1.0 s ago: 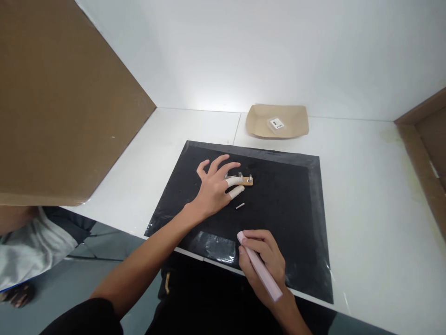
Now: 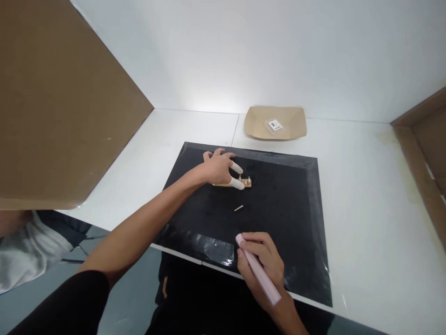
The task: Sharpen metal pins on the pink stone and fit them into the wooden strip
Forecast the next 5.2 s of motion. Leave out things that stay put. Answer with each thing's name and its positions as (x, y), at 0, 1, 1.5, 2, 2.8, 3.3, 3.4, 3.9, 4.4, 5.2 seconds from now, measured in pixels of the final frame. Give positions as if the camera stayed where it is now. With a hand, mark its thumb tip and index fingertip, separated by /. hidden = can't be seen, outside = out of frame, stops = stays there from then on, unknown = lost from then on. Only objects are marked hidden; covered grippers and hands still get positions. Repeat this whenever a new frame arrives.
left hand: (241, 188)/(238, 175) (232, 179)/(235, 177) (234, 184)/(235, 183) (232, 185)/(244, 174) (233, 181)/(239, 180) (233, 181)/(239, 180) (233, 181)/(240, 180) (235, 184)/(243, 178) (231, 179)/(240, 179) (234, 185)/(232, 188)

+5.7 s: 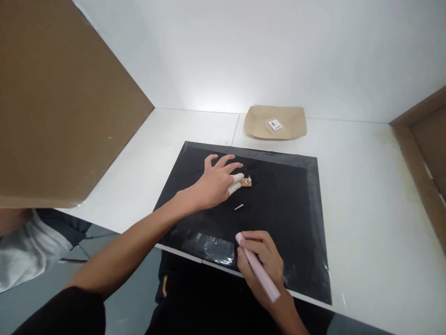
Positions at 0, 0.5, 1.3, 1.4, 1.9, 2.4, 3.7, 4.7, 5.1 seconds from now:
left hand: (233, 184)/(238, 186) (239, 184)/(238, 182) (237, 183)/(238, 181) (238, 185)/(238, 181) (233, 181)/(239, 176) (238, 181)/(238, 181) (245, 178)/(245, 175) (244, 173)/(242, 177) (240, 177)/(240, 177)

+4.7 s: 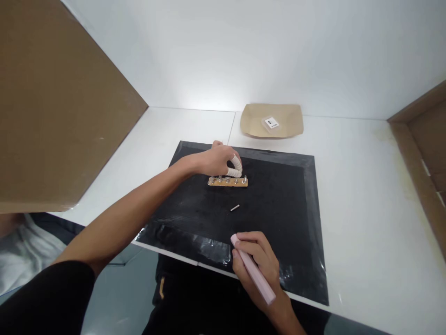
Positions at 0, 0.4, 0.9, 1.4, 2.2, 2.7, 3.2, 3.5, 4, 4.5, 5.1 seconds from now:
left hand: (239, 173)/(238, 178) (235, 178)/(235, 178) (235, 178)/(238, 177) (234, 184)/(237, 183) (234, 183)/(234, 184) (235, 189)/(234, 175) (235, 185)/(235, 175) (232, 184)/(235, 176) (230, 180)/(231, 182) (229, 177)/(232, 180) (224, 188)/(226, 186)

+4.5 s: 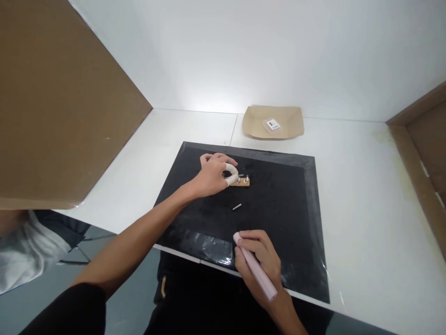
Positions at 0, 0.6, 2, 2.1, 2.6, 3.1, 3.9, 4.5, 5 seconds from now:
small metal pin: (241, 176) (231, 179) (240, 178) (240, 178) hidden hidden hidden hidden hidden
left hand: (232, 176)/(235, 180) (226, 187)/(228, 185) (232, 186)/(234, 185) (232, 186)/(234, 185) (232, 196)/(230, 187) (222, 179)/(238, 177) (240, 186)/(245, 181) (231, 183)/(234, 187) (230, 184)/(237, 185)

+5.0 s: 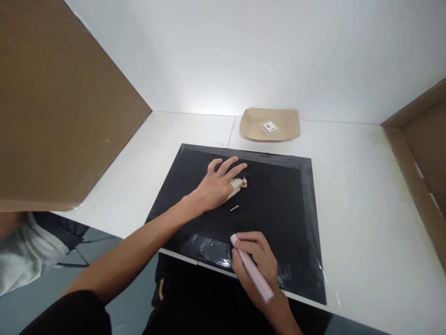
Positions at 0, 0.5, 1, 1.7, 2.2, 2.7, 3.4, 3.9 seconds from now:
small metal pin: hidden hidden (200, 187) (196, 199) (200, 197) (205, 200) (218, 179) (237, 178)
left hand: (228, 186)/(235, 187) (231, 188)/(231, 195) (194, 187)/(196, 189) (191, 207)/(187, 201) (194, 198)/(195, 201) (198, 204)/(202, 202) (210, 183)/(212, 186) (225, 181)/(229, 188)

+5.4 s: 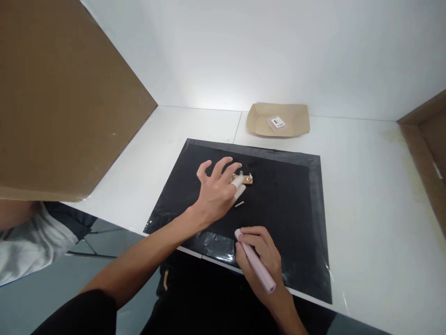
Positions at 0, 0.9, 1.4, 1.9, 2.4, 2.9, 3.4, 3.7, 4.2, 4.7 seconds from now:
pink pen-shaped sharpening tool: (256, 262) (255, 261) (255, 260) (255, 260) (255, 260) (255, 260) (255, 260) (258, 260) (274, 246) (280, 221)
left hand: (239, 181)/(241, 183) (242, 185)/(242, 172) (241, 181)/(240, 174) (228, 175)/(235, 177) (228, 176)/(236, 176) (229, 175)/(237, 176) (233, 180)/(234, 152) (163, 163)/(195, 146) (121, 185)/(191, 165) (142, 173)/(195, 164)
right hand: (242, 244)/(237, 239) (242, 244)/(238, 240) (242, 244)/(238, 240) (241, 244)/(237, 239) (241, 243)/(237, 239) (241, 243)/(237, 240) (241, 243)/(237, 239) (244, 242)/(240, 239) (251, 231)/(257, 224) (258, 209)/(265, 205)

